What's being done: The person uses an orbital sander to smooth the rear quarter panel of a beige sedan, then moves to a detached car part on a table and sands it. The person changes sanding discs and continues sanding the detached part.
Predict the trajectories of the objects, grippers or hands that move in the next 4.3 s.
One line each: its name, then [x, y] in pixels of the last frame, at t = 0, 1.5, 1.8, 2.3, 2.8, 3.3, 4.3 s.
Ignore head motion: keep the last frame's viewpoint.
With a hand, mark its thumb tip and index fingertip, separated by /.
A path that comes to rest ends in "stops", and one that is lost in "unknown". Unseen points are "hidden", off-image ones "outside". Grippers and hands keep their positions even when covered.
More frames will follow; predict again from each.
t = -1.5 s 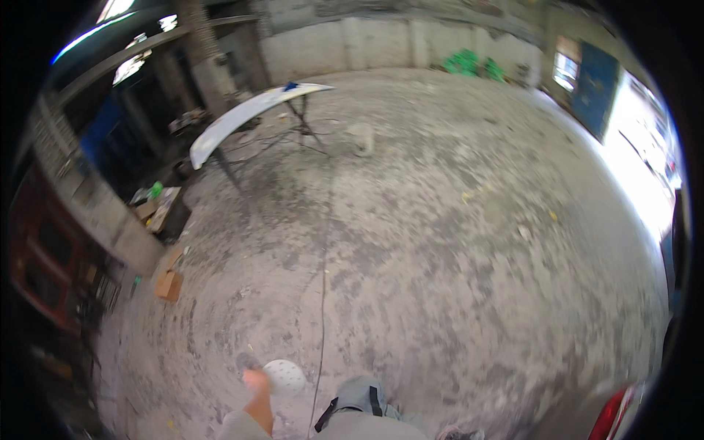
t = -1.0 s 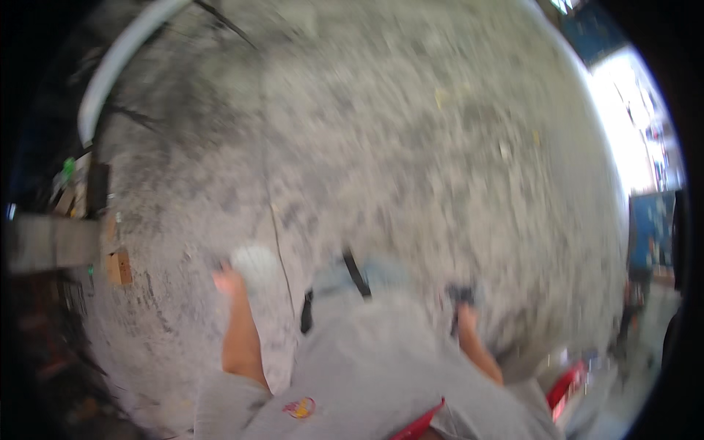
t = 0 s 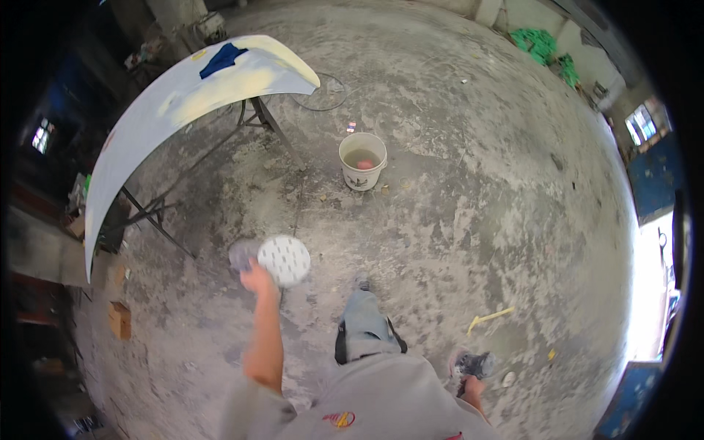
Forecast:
grey orbital sander: [471, 366] [525, 44] [540, 42] [533, 49] [499, 25] [492, 27] [484, 25]
purple sanding disc: [246, 255] [440, 4] [489, 22] [534, 25] [509, 8] [498, 8] [507, 17]
white perforated disc pad: [284, 261] hidden hidden [393, 32] stops
left hand: [250, 258]/[248, 264] [434, 2]/outside [485, 19]/[485, 17] [535, 20]/[543, 30] [513, 5]/[517, 11] [502, 6]/[504, 9] [509, 15]/[508, 17]
right hand: [466, 378]/[465, 379] [521, 49]/[526, 52] [534, 42]/[536, 45] [526, 45]/[533, 49] [488, 20]/[504, 29] [478, 20]/[495, 34] [480, 21]/[492, 35]

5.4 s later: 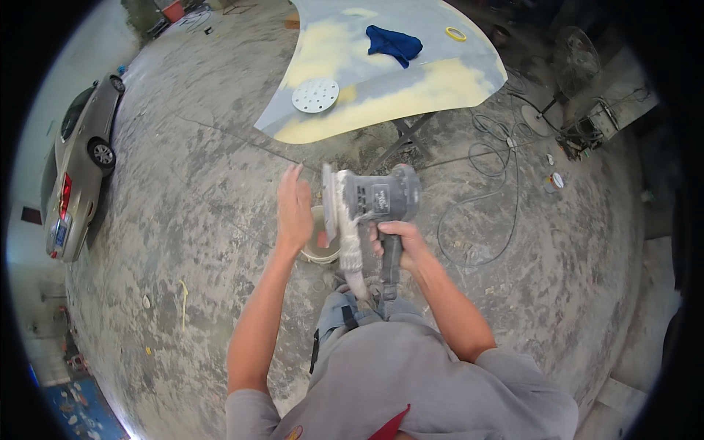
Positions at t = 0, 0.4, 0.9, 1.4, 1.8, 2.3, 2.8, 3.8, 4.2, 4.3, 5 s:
grey orbital sander: [374, 200] [470, 155] [506, 142] [401, 107] [358, 97] [337, 98] [332, 104] [341, 96] [337, 96] [331, 102] [352, 94]
white perforated disc pad: [316, 96] [314, 92] [282, 88] [292, 78] stops
left hand: [313, 183]/[298, 164] [331, 129]/[316, 105] [298, 95]/[278, 88] [383, 118]/[367, 121] [377, 85]/[340, 97] [353, 86]/[318, 103] [347, 90]/[313, 108] [359, 91]/[314, 101] [359, 90]/[313, 97] [353, 91]/[310, 101] [374, 88]/[330, 91]
right hand: [385, 223]/[372, 225] [465, 185]/[464, 180] [521, 170]/[519, 161] [423, 126]/[416, 110] [388, 110]/[381, 96] [371, 106]/[364, 94] [364, 107]/[357, 94] [366, 113]/[361, 99] [363, 111]/[356, 99] [365, 116]/[358, 104] [377, 110]/[375, 98]

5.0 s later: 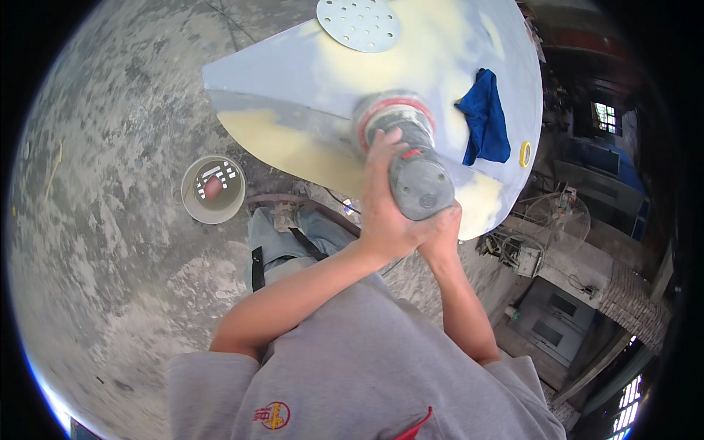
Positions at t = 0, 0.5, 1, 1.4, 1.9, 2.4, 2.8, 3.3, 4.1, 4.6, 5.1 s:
grey orbital sander: [409, 159] [391, 190] [366, 204] [377, 201] [362, 201] [373, 203] [366, 208] [364, 178] [378, 137] [369, 134] [397, 142]
left hand: [449, 215]/[395, 137] [426, 244]/[399, 166] [397, 258]/[368, 177] [403, 260]/[385, 173] [316, 253]/[289, 189] [387, 263]/[373, 176] [388, 270]/[360, 174] [382, 256]/[367, 139] [369, 218]/[405, 110] [359, 200]/[403, 111] [402, 151]/[409, 125]
right hand: [409, 203]/[421, 180] [389, 234]/[399, 209] [366, 253]/[379, 232] [370, 253]/[385, 237] [378, 250]/[387, 234] [369, 254]/[386, 236] [364, 258]/[384, 236] [342, 243]/[365, 221] [326, 185]/[354, 179] [318, 187]/[345, 176] [357, 187]/[379, 172]

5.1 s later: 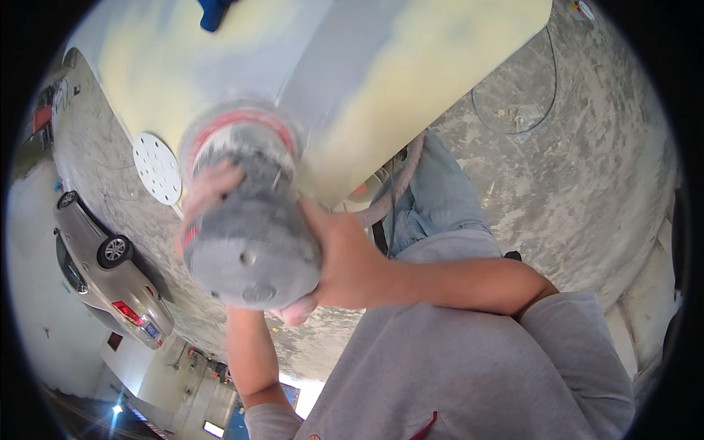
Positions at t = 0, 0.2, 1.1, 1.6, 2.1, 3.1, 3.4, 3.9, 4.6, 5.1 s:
grey orbital sander: [249, 209] [252, 204] [269, 222] [256, 271] [248, 271] [239, 258] [238, 267] [248, 242] [244, 237] [247, 231]
left hand: [252, 223]/[222, 205] [270, 250]/[214, 200] [284, 241]/[230, 235] [273, 281]/[222, 279] [262, 283]/[220, 272] [284, 309]/[209, 261] [289, 330]/[200, 258] [258, 265]/[215, 232] [260, 274]/[205, 223] [297, 318]/[209, 229]
right hand: [282, 288]/[291, 222] [286, 281]/[297, 226] [306, 294]/[307, 241] [299, 313]/[295, 274] [281, 310]/[273, 271] [278, 304]/[275, 272] [277, 304]/[272, 270] [276, 301]/[273, 244] [278, 292]/[277, 245] [276, 293]/[270, 235]

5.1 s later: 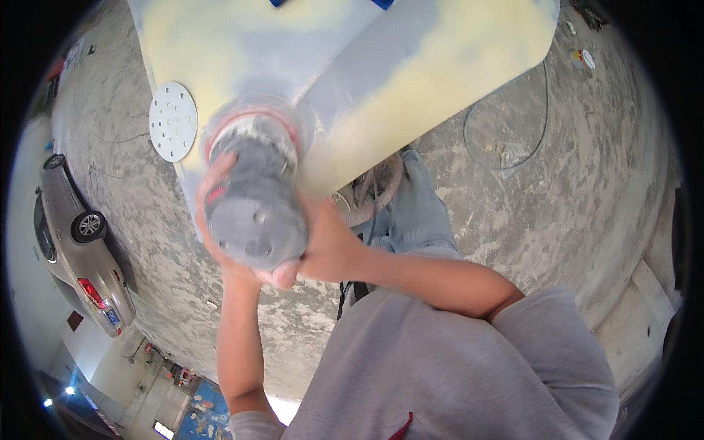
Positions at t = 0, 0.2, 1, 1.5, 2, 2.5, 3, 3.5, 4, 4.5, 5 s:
grey orbital sander: [255, 189] [251, 209] [326, 119] [340, 108] [295, 162] [306, 122] [353, 150] [352, 160] [404, 134] [358, 172] [356, 162]
left hand: [291, 282]/[218, 179] [303, 299]/[213, 188] [278, 196]/[231, 186] [242, 202]/[213, 200] [237, 204]/[214, 198] [240, 202]/[219, 193] [239, 205]/[220, 193] [265, 197]/[227, 190] [337, 198]/[301, 154] [320, 213]/[289, 181] [322, 210]/[290, 177]
right hand: [267, 261]/[274, 201] [267, 267]/[271, 211] [346, 195]/[368, 155] [366, 176]/[380, 144] [323, 223]/[326, 179] [335, 184]/[355, 153] [384, 201]/[374, 173] [381, 211]/[381, 177] [406, 193]/[424, 176] [379, 224]/[388, 188] [369, 222]/[384, 180]

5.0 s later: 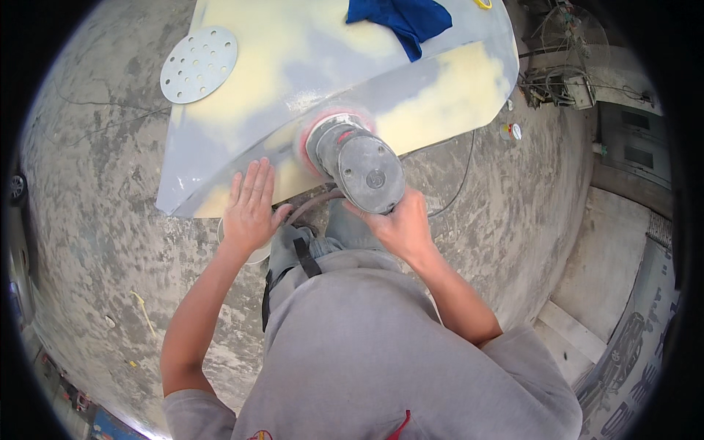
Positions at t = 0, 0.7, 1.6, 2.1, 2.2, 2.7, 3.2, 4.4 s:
grey orbital sander: [354, 159] [411, 133] [477, 146] [451, 136] [449, 137] [447, 120] [370, 123] [394, 90]
left hand: [286, 208]/[269, 168] [340, 181]/[323, 122] [386, 157]/[370, 104] [299, 205]/[286, 158] [274, 204]/[253, 162] [369, 134]/[357, 83] [236, 147]/[210, 124] [242, 138]/[217, 118]
right hand: [355, 210]/[370, 179] [407, 177]/[415, 172] [461, 177]/[468, 176] [446, 173]/[452, 169] [444, 176]/[450, 168] [445, 157]/[453, 145] [385, 167]/[408, 133] [397, 127]/[409, 103]

